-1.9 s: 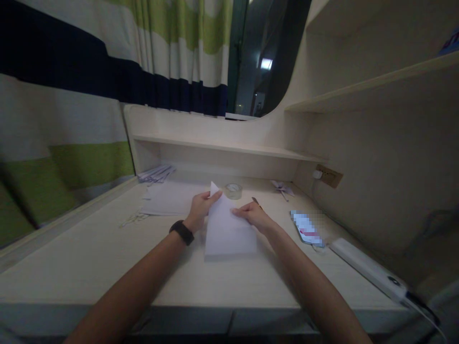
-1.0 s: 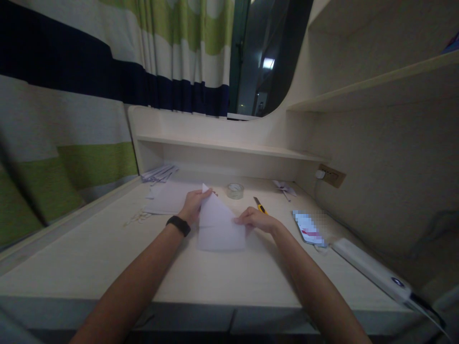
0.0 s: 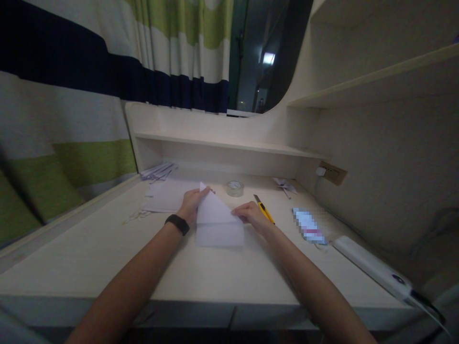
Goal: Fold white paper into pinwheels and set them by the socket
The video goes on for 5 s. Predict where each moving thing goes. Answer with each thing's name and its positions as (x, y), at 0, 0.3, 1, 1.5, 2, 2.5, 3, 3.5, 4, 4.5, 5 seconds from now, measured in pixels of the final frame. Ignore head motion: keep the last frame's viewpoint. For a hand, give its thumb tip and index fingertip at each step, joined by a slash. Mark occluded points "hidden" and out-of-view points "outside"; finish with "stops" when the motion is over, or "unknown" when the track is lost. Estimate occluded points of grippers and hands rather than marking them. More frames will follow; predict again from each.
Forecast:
folded white paper sheet: (217, 222) (211, 215) (241, 241) (242, 244) (248, 244) (260, 235) (253, 244) (239, 246) (240, 247) (254, 246) (249, 248)
left hand: (213, 190)/(213, 193) (205, 188)/(204, 190) (219, 223)/(219, 222) (231, 230)/(226, 236) (227, 230)/(223, 232) (217, 219)/(216, 222) (232, 229)/(228, 232) (216, 223)/(215, 224) (218, 227)/(218, 228) (218, 231)/(218, 235) (230, 230)/(226, 233)
right hand: (233, 214)/(234, 218) (244, 213)/(241, 215) (243, 224)/(244, 226) (237, 228)/(234, 230) (244, 226)/(245, 229) (253, 220)/(253, 222) (243, 227)/(241, 228) (252, 229)/(250, 230) (234, 228)/(234, 230) (246, 230)/(246, 231) (241, 231)/(241, 232)

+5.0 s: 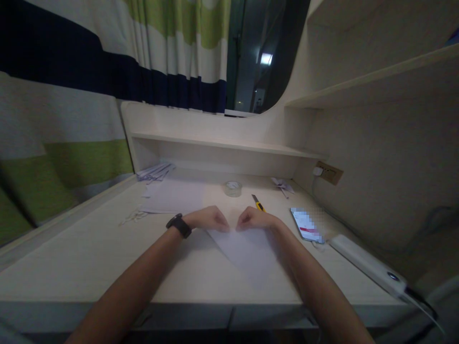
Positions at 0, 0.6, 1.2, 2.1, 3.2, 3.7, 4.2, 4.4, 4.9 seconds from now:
folded white paper sheet: (247, 248) (229, 235) (234, 185) (229, 210) (232, 213) (231, 208) (236, 201) (231, 195) (233, 196)
left hand: (228, 230)/(224, 233) (208, 221)/(207, 222) (222, 199)/(224, 200) (217, 203)/(216, 206) (213, 204)/(215, 201) (219, 215)/(224, 189) (232, 213)/(235, 210) (230, 202)/(230, 207) (230, 201)/(230, 197)
right hand: (239, 231)/(239, 232) (257, 218)/(253, 219) (243, 196)/(244, 197) (236, 210)/(236, 209) (240, 210)/(235, 203) (244, 208)/(243, 204) (245, 200)/(243, 201) (244, 194)/(241, 196) (241, 195)/(242, 195)

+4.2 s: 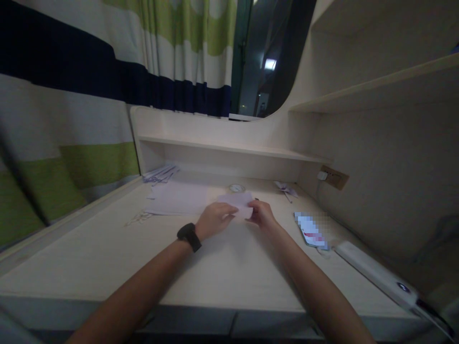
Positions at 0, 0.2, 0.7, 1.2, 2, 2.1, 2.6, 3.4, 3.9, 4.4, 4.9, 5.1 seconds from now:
folded white paper sheet: (239, 204) (234, 198) (236, 199) (238, 197) (237, 212) (237, 212) (236, 212) (241, 205) (237, 208) (236, 213) stops
left hand: (235, 216)/(238, 212) (233, 205)/(233, 210) (233, 204)/(234, 200) (226, 195)/(216, 188) (234, 207)/(237, 207) (235, 207)/(238, 207) (235, 207)/(239, 206) (231, 212)/(234, 212) (234, 201)/(236, 202) (236, 208)/(237, 208) (236, 208)/(235, 213) (239, 210)/(240, 208)
right hand: (248, 203)/(246, 204) (247, 197)/(245, 199) (245, 198)/(246, 198) (247, 201)/(247, 201) (238, 206)/(239, 206) (238, 205)/(239, 206) (239, 205)/(238, 206) (251, 209)/(246, 196) (243, 202)/(246, 200) (244, 201)/(244, 205) stops

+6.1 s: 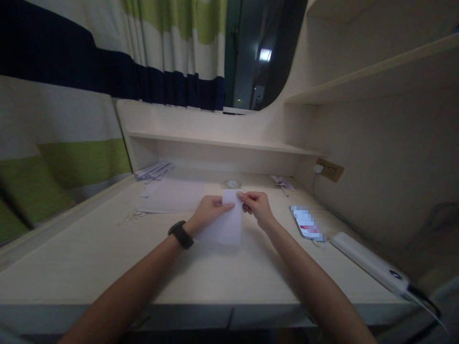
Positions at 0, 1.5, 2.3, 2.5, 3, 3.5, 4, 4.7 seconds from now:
folded white paper sheet: (226, 223) (221, 223) (226, 214) (224, 213) (220, 211) (218, 208) (223, 217) (226, 241)
left hand: (235, 205)/(233, 209) (231, 202)/(227, 209) (230, 205)/(224, 214) (228, 203)/(220, 213) (223, 202)/(220, 211) (219, 199)/(217, 206) (226, 202)/(222, 210) (226, 207)/(223, 213)
right hand: (239, 193)/(241, 205) (231, 204)/(236, 213) (232, 206)/(240, 212) (231, 209)/(241, 214) (230, 209)/(237, 217) (229, 208)/(237, 220) (232, 200)/(231, 209) (226, 215)/(228, 218)

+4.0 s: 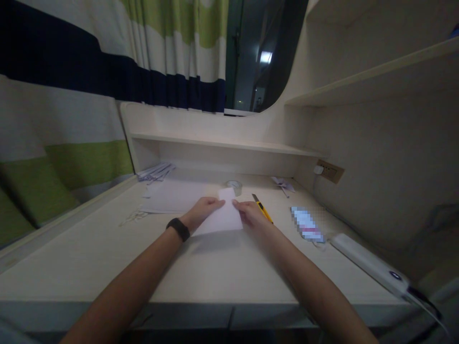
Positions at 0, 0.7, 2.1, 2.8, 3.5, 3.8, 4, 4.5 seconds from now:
folded white paper sheet: (223, 217) (226, 241) (228, 220) (237, 236) (238, 236) (240, 243) (236, 243) (228, 238)
left hand: (226, 202)/(223, 211) (226, 207)/(224, 213) (218, 197)/(217, 200) (224, 223)/(222, 227) (225, 223)/(222, 226) (227, 228)/(225, 230) (223, 226)/(223, 227) (216, 225)/(215, 226)
right hand: (232, 201)/(232, 210) (227, 215)/(228, 219) (233, 210)/(236, 213) (236, 221)/(236, 221) (236, 222)/(236, 222) (235, 227)/(234, 229) (237, 227)/(236, 229) (243, 217)/(240, 219)

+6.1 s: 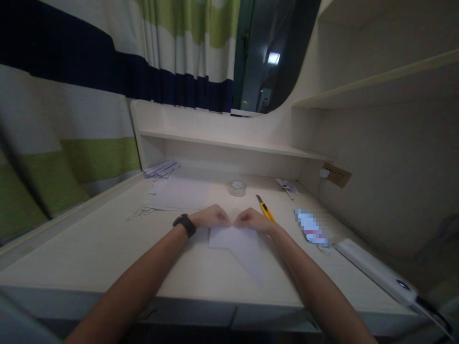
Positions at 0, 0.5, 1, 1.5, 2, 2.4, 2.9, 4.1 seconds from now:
folded white paper sheet: (240, 243) (238, 242) (230, 234) (238, 228) (249, 221) (233, 233) (231, 226) (231, 231)
yellow utility knife: (266, 211) (266, 211) (266, 211) (266, 211) (266, 211) (266, 211) (264, 206) (242, 218)
left hand: (230, 225)/(228, 229) (230, 225)/(228, 228) (222, 220)/(219, 223) (226, 218)/(223, 222) (219, 215)/(218, 218) (230, 221)/(227, 225) (227, 222)/(222, 203) (219, 226)/(227, 222)
right hand: (235, 227)/(237, 230) (235, 226)/(235, 229) (251, 224)/(249, 226) (242, 212)/(245, 215) (253, 206)/(254, 207) (236, 213)/(238, 216) (259, 208)/(265, 206) (252, 221)/(246, 216)

